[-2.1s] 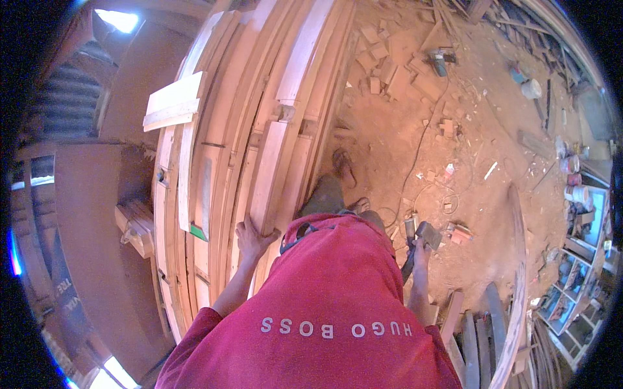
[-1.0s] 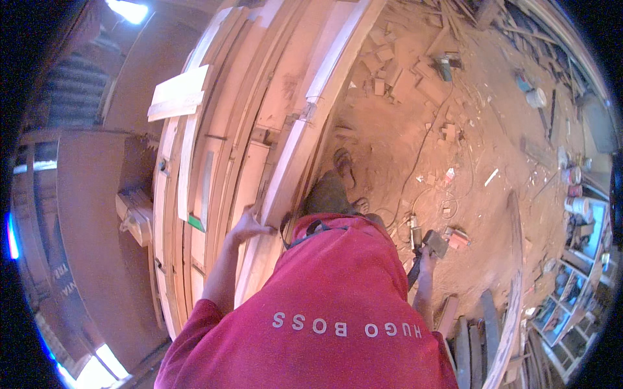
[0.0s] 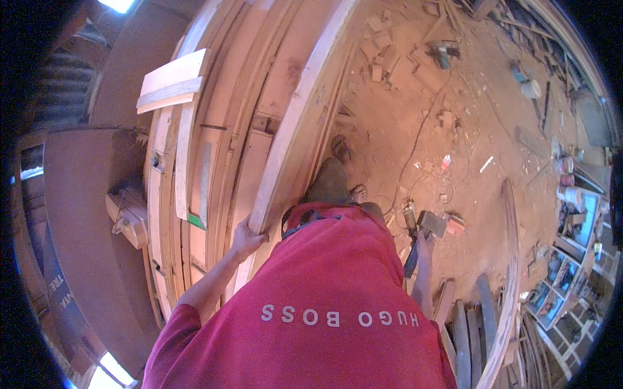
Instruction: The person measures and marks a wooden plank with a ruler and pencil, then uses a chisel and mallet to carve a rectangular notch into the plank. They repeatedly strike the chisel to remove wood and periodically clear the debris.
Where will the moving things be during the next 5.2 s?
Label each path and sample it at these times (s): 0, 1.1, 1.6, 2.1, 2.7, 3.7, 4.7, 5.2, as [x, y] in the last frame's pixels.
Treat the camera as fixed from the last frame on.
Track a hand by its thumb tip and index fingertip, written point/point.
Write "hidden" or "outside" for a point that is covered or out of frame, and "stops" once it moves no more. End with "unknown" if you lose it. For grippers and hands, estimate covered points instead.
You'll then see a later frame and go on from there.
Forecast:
long notched wooden plank: [293, 126] [296, 114] [286, 104] stops
wooden-handled chisel: [410, 224] [422, 212] [373, 154] [219, 71] [239, 64] [249, 55] [226, 78] [234, 96]
short-handled axe used as a mallet: [428, 230] [442, 217] [413, 141] [393, 123] [386, 134] outside [361, 40] [365, 120]
left hand: [266, 237]/[260, 218] [279, 247]/[266, 230] [355, 183]/[355, 136] [241, 60]/[233, 58] [251, 52]/[244, 54] [266, 48]/[259, 46] [241, 63]/[230, 63] [254, 83]/[245, 83]
right hand: [419, 230]/[419, 231] [429, 220]/[432, 220] [389, 167]/[394, 151] [361, 146]/[372, 141] [353, 158]/[366, 151] [211, 19]/outside [334, 91]/[356, 81] [338, 151]/[350, 146]

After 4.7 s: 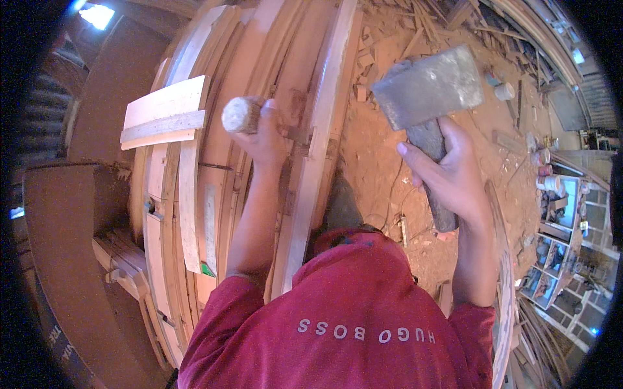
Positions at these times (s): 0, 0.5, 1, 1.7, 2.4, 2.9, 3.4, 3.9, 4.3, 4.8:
wooden-handled chisel: [251, 117] [262, 140] [260, 147] [266, 127] [270, 136] [269, 136] [272, 122] [273, 117] [276, 107] [278, 86]
short-handled axe used as a mallet: [425, 97] [405, 167] [403, 169] [400, 163] [270, 87] [283, 81] [399, 90] [402, 95] [405, 96] [401, 101]
left hand: [270, 100]/[256, 98] [285, 125]/[273, 124] [285, 127]/[268, 121] [289, 116]/[275, 112] [297, 111]/[265, 100] [297, 118]/[270, 101] [290, 111]/[277, 106] [290, 104]/[276, 101] [296, 94]/[279, 89] [297, 77]/[290, 76]
right hand: [402, 151]/[414, 136] [383, 199]/[390, 191] [381, 202]/[389, 195] [380, 199]/[388, 193] [325, 132]/[338, 107] [332, 137]/[347, 110] [383, 146]/[397, 124] [385, 145]/[409, 141] [385, 148]/[411, 145] [389, 151]/[404, 137]

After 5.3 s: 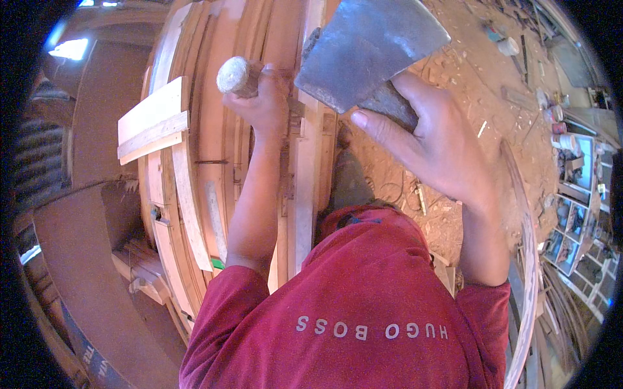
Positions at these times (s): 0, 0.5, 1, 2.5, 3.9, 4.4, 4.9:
wooden-handled chisel: [246, 81] [255, 73] [246, 79] [247, 103] [244, 93] [253, 104] [244, 106]
short-handled axe used as a mallet: [368, 56] [255, 10] [236, 26] [290, 28] [287, 42] [230, 43] [204, 34]
left hand: [262, 64]/[252, 64] [273, 59]/[266, 56] [263, 66]/[252, 60] [268, 89]/[248, 84] [267, 74]/[249, 67] [288, 85]/[259, 70] [273, 79]/[247, 70]
right hand: [356, 120]/[382, 101] [298, 19]/[336, 8] [265, 45]/[319, 34] [314, 73]/[339, 45] [316, 93]/[340, 69] [285, 94]/[303, 56] [284, 92]/[302, 56]

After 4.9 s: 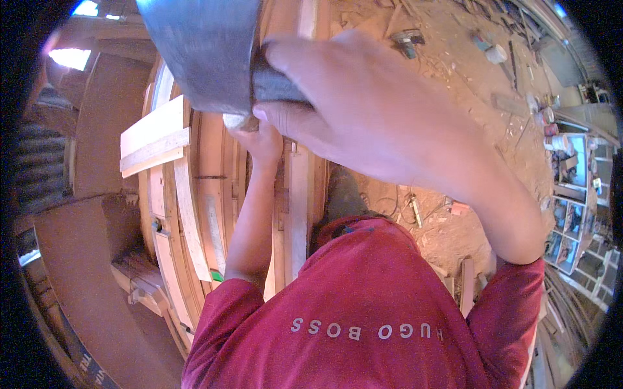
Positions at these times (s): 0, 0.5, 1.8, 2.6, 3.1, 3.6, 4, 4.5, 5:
wooden-handled chisel: [244, 122] [253, 114] [234, 178] [296, 143] [298, 123] [300, 117] [300, 119] [298, 118] [309, 117]
short-handled axe used as a mallet: [216, 58] [226, 53] [365, 94] [443, 92] [412, 78] [362, 74] [351, 63] [351, 58] [323, 43]
left hand: [272, 97]/[247, 89] [275, 97]/[264, 91] [235, 152]/[234, 160] [316, 140]/[301, 132] [311, 116]/[294, 109] [316, 109]/[300, 99] [316, 104]/[302, 101] [312, 106]/[298, 103] [323, 105]/[310, 101]
right hand: [280, 109]/[295, 79] [259, 102]/[278, 70] [360, 133]/[381, 131] [418, 144]/[447, 116] [388, 132]/[427, 117] [344, 128]/[383, 117] [348, 112]/[373, 102] [341, 95]/[376, 87] [330, 101]/[355, 97]

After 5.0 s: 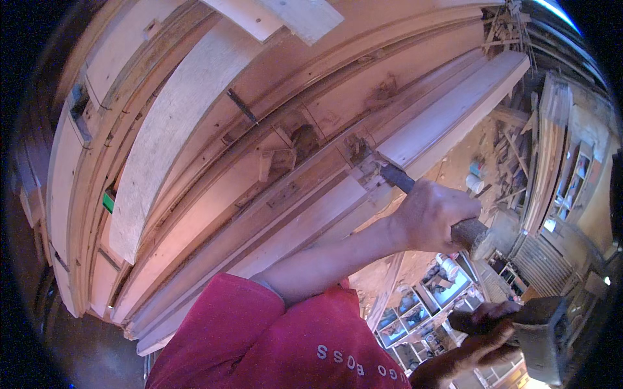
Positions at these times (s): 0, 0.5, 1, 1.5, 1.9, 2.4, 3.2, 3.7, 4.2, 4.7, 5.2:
wooden-handled chisel: [436, 209] [443, 219] [431, 202] [420, 191] [448, 249] [424, 250] [423, 241] [420, 237] [420, 234] [430, 256] [444, 236]
short-handled axe used as a mallet: [535, 336] [523, 308] [518, 273] [493, 260] [535, 308] [527, 325] [479, 335] [487, 335] [498, 356] [529, 340] [519, 341]
left hand: [462, 231]/[462, 216] [469, 246]/[463, 228] [466, 228]/[463, 213] [455, 221]/[450, 211] [469, 281]/[475, 263] [455, 273]/[458, 257] [452, 274]/[454, 255] [457, 273]/[455, 253] [452, 260]/[446, 242] [458, 286]/[459, 273] [470, 266]/[466, 249]
right hand: [498, 304]/[496, 299] [501, 304]/[507, 291] [481, 293]/[493, 278] [474, 276]/[472, 283] [509, 311]/[526, 297] [494, 330]/[510, 311] [462, 334]/[491, 320] [464, 332]/[494, 322] [448, 321]/[463, 304] [504, 327]/[522, 313] [490, 323]/[514, 309]

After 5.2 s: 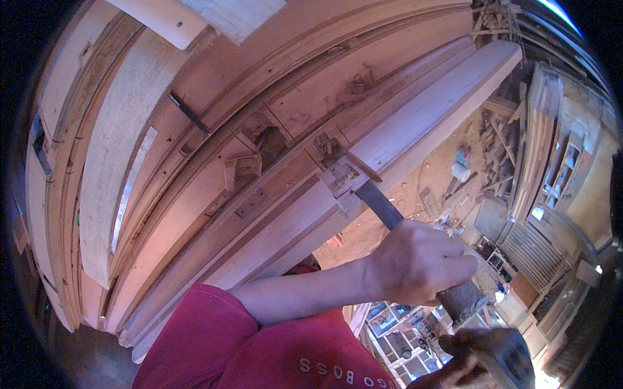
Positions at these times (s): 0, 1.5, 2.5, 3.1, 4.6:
long notched wooden plank: [347, 181] [347, 181] [347, 181] [347, 181] [362, 200]
wooden-handled chisel: [423, 255] [404, 213] [271, 191] [288, 184] [225, 315]
short-handled axe used as a mallet: [501, 358] [485, 303] [408, 276] [420, 275] [409, 207]
left hand: [451, 287]/[447, 271] [442, 226]/[429, 214] [295, 191]/[287, 188] [319, 190]/[301, 185] [261, 314]/[240, 280]
right hand: [472, 340]/[499, 322] [439, 311]/[453, 299] [389, 288]/[386, 290] [397, 285]/[394, 287] [394, 192]/[397, 188]

